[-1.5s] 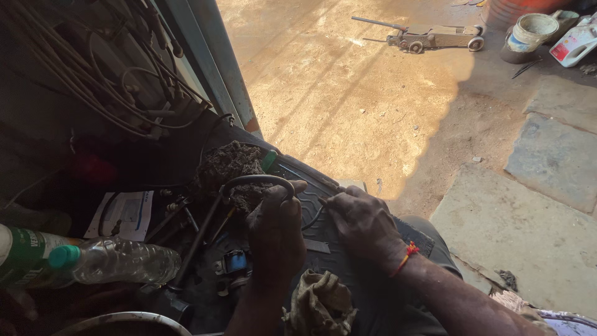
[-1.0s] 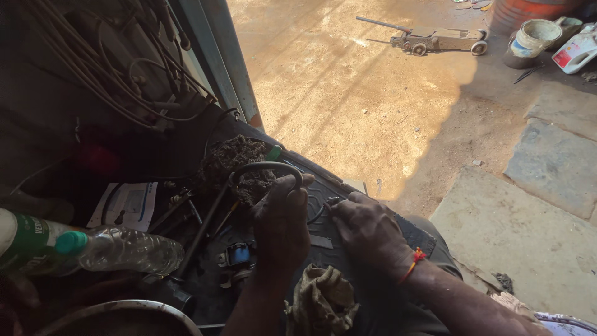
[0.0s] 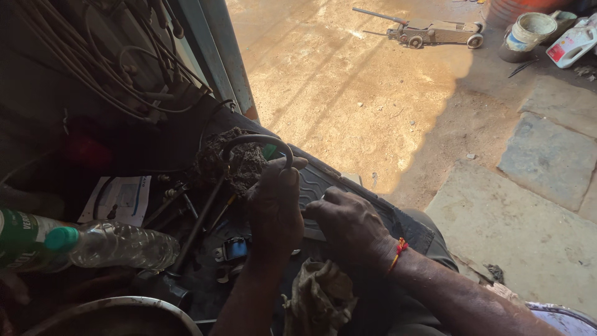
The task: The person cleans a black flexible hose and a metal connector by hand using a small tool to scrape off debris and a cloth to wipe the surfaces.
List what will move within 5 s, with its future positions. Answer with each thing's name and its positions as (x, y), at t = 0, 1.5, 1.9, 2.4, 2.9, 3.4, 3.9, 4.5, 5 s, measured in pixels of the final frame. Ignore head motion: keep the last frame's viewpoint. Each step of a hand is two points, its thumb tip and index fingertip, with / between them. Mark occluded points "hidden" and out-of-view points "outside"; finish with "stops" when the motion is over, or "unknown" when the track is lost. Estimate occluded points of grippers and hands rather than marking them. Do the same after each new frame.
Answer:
black flexible hose with metal connectors: (288, 157) (271, 169) (257, 167) (256, 166) (261, 168) (265, 182) (263, 195) (259, 194) (256, 196)
folded piece of sandpaper: hidden hidden hidden (367, 198) (359, 194) (366, 192) (353, 186) (345, 183) (340, 180)
left hand: (295, 173)/(304, 164) (280, 186)/(276, 175) (273, 187)/(251, 161) (286, 187)/(273, 172) (290, 187)/(277, 175) (324, 197)/(315, 181) (340, 194)/(337, 189) (334, 195)/(329, 194) (331, 192)/(328, 191)
right hand: (316, 229)/(310, 212) (339, 210)/(333, 200) (352, 203)/(347, 194) (370, 194)/(369, 175) (368, 200)/(358, 185) (364, 196)/(359, 188) (357, 187)/(349, 182) (347, 185)/(346, 183) (347, 181)/(349, 184)

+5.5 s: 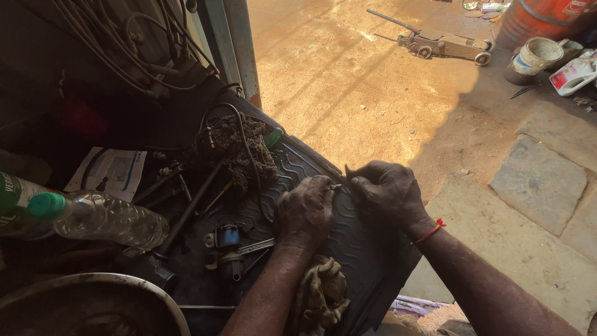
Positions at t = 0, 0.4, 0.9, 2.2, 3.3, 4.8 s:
black flexible hose with metal connectors: (257, 183) (257, 185) (257, 183) (247, 174) (248, 174) (251, 159)
folded piece of sandpaper: (350, 177) (331, 170) (331, 166) (361, 191) (333, 157) (352, 220)
left hand: (331, 188)/(328, 183) (331, 185)/(328, 186) (331, 185)/(326, 185) (323, 173)/(319, 170) (322, 170)/(317, 168) (331, 172)/(326, 167)
right hand: (353, 180)/(354, 179) (339, 172)/(334, 167) (335, 171)/(335, 168) (368, 193)/(362, 188) (336, 159)/(339, 161) (337, 171)/(338, 171)

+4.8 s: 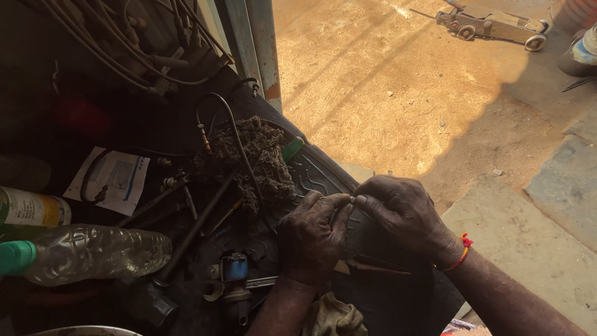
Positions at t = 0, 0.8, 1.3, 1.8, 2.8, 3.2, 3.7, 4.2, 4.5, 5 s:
folded piece of sandpaper: (375, 265) (375, 265) (363, 274) (343, 182) (342, 182) (347, 183) (341, 178) (373, 193) (365, 192) (350, 201)
left hand: (351, 206)/(346, 198) (344, 201)/(340, 195) (342, 197)/(337, 194) (343, 200)/(336, 196) (340, 198)/(335, 195) (339, 198)/(334, 194) (339, 198)/(334, 195) (344, 202)/(339, 194) (344, 200)/(339, 194) (340, 199)/(337, 194)
right hand: (358, 200)/(358, 198) (362, 205)/(363, 194) (371, 296)/(367, 270) (352, 184)/(350, 178) (344, 184)/(349, 184) (351, 187)/(356, 189) (346, 183)/(351, 184) (377, 197)/(374, 193) (372, 196)/(371, 189) (357, 204)/(360, 204)

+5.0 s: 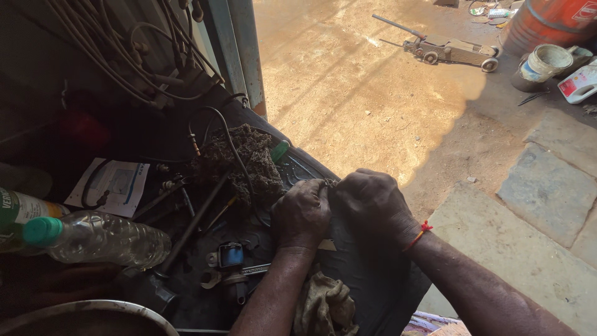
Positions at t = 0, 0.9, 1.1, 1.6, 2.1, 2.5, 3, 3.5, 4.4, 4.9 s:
folded piece of sandpaper: (334, 186) (330, 181) (329, 168) (324, 169) (324, 172) (362, 178) (356, 179) (351, 174) (336, 178) (337, 184)
right hand: (340, 188)/(343, 188) (336, 193)/(344, 196) (330, 171)/(340, 176) (329, 171)/(332, 172) (331, 170)/(334, 171) (367, 178)/(363, 176) (361, 178)/(360, 175) (357, 176)/(355, 171) (342, 187)/(345, 190) (345, 189)/(350, 193)

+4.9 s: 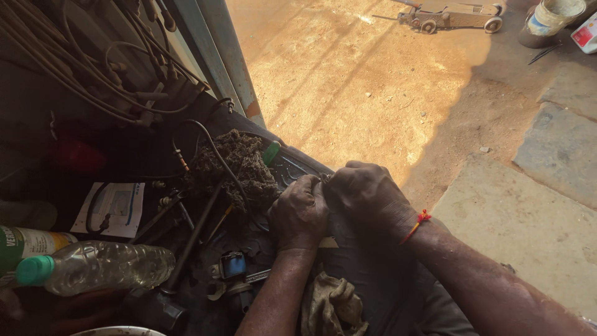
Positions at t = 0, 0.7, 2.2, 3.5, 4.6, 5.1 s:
folded piece of sandpaper: (326, 181) (318, 168) (326, 163) (325, 181) (342, 179) (324, 166)
right hand: (335, 185)/(342, 189) (324, 162)/(328, 168) (329, 166)/(333, 168) (332, 175)/(338, 180) (351, 183)/(349, 177) (330, 170)/(329, 166)

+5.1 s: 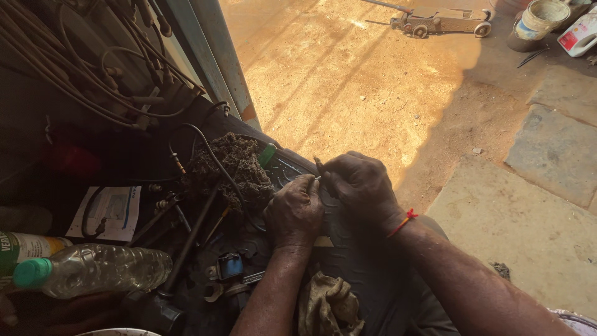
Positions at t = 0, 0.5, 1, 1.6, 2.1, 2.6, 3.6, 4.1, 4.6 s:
folded piece of sandpaper: (320, 169) (318, 170) (341, 239) (358, 242) stops
dirty khaki cloth: (329, 304) (329, 304) (329, 304) (357, 307) (469, 281) (382, 179) (342, 190) (364, 169) (336, 197)
right hand: (326, 173)/(325, 169) (325, 178)/(326, 177) (348, 269)/(349, 256) (393, 323)/(384, 305) (461, 240)/(455, 230) (375, 153)/(378, 159) (328, 175)/(323, 179) (376, 143)/(367, 144) (327, 182)/(317, 185)

